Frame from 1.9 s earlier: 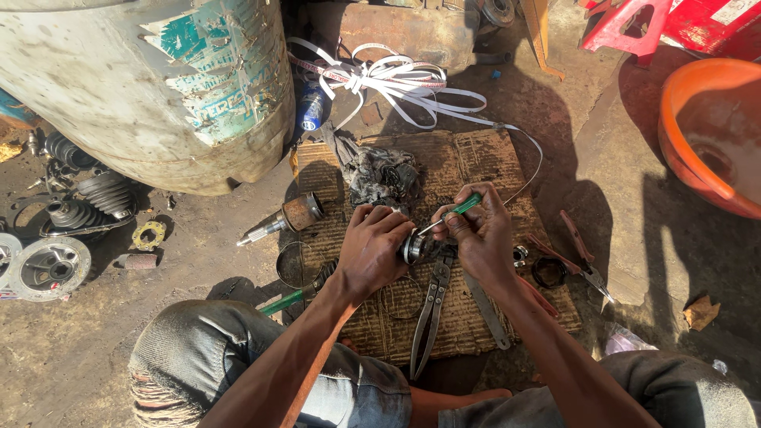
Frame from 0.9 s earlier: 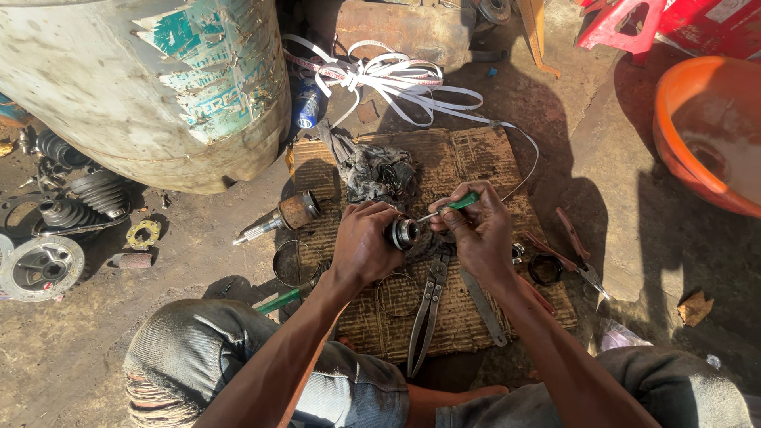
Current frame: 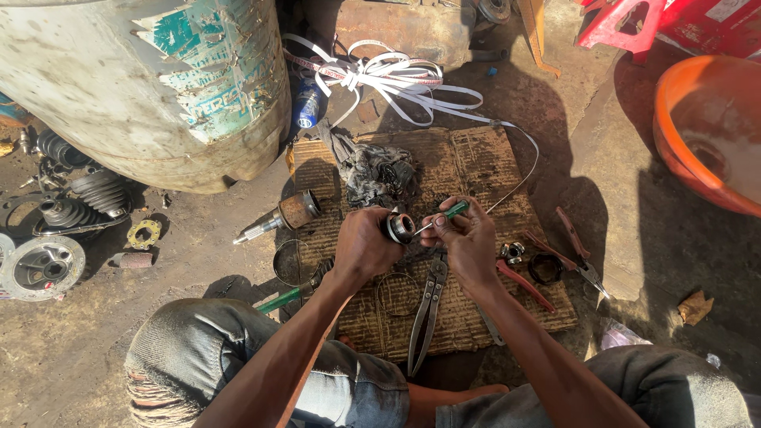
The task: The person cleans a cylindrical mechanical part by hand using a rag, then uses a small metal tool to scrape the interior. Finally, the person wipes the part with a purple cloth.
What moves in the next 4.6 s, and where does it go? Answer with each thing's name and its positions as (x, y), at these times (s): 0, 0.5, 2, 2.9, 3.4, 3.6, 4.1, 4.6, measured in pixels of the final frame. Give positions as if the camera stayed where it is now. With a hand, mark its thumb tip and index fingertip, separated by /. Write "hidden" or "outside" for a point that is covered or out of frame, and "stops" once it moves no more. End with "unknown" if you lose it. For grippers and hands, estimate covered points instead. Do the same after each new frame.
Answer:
cylindrical metal joint housing: (395, 228) (392, 238) (393, 260) (392, 256) (392, 258) (401, 256) (393, 257) (384, 250)
small green-handled screwdriver: (444, 218) (447, 212) (451, 205) (438, 212) (428, 213) (434, 211) (439, 219) (445, 250)
left hand: (400, 243)/(401, 225) (410, 255)/(404, 244) (413, 264)/(413, 253) (412, 257)/(409, 250) (409, 262)/(404, 257) (414, 270)/(409, 263) (411, 264)/(408, 256) (406, 241)/(397, 243)
right hand: (441, 217)/(441, 208) (442, 212)/(444, 205) (440, 206)/(444, 198) (428, 214)/(431, 208) (417, 219)/(422, 211) (419, 216)/(425, 210) (426, 222)/(432, 219) (473, 243)/(481, 232)

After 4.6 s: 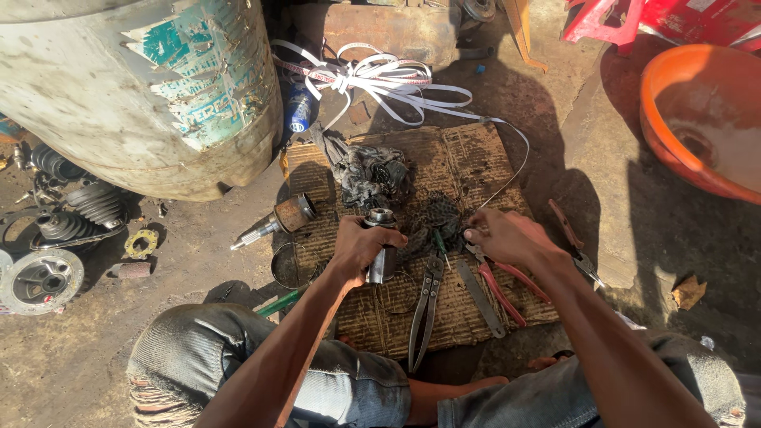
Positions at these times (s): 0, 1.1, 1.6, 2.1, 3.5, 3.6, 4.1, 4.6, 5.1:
cylindrical metal joint housing: (379, 247) (378, 249) (384, 251) (386, 253) (414, 292) stops
purple cloth: (612, 324) (612, 324) (554, 232) (612, 181) (523, 187) (531, 183) (536, 194) (554, 204) (560, 198)
crumpled clear plastic bag: (630, 322) (630, 322) (551, 214) (553, 200) (603, 210) stops
left hand: (401, 239)/(393, 241) (397, 240)/(386, 242) (400, 241)/(397, 242) (401, 242)/(398, 240) (458, 172)/(446, 195) (438, 160)/(407, 161) (420, 125)/(400, 152) (479, 136)/(512, 118) (425, 172)/(518, 140)
right hand: (468, 240)/(476, 228) (570, 188)/(582, 173) (563, 242)/(572, 233) (650, 147)/(656, 135) (541, 124)/(544, 146) (573, 123)/(559, 136) (458, 173)/(462, 173) (445, 193)/(455, 189) (474, 194)/(483, 192)

